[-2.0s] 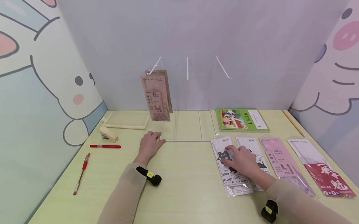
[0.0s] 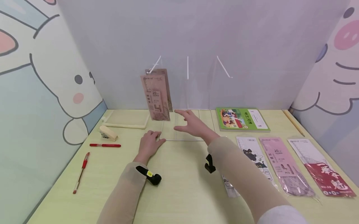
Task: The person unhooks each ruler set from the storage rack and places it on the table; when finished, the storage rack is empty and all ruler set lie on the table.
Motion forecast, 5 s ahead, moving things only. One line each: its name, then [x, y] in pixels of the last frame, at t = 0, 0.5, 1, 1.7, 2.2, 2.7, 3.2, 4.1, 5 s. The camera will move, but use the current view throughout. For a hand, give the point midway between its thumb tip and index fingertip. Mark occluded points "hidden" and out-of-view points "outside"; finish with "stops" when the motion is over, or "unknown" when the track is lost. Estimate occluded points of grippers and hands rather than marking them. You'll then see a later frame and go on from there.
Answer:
pink ruler set packet: [156, 97] [153, 97] [158, 98] [168, 97] [170, 96] [168, 97] [168, 99] [189, 121] [198, 149]
right hand: [174, 119] [157, 108] [158, 103] [173, 95] [175, 93] [173, 96] [172, 95] [193, 114] [198, 139]

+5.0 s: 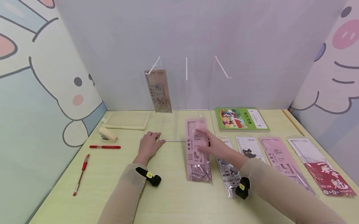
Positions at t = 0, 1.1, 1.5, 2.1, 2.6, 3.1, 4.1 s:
pink ruler set packet: [197, 149] [200, 171] stops
right hand: [198, 139] [198, 163] [199, 165] [195, 144] [182, 124] [172, 105] [159, 93]

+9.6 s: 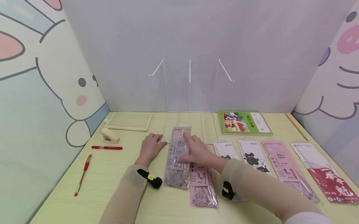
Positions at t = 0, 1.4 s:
grayish-purple ruler set packet: [179, 157] [175, 176]
right hand: [180, 148] [176, 166]

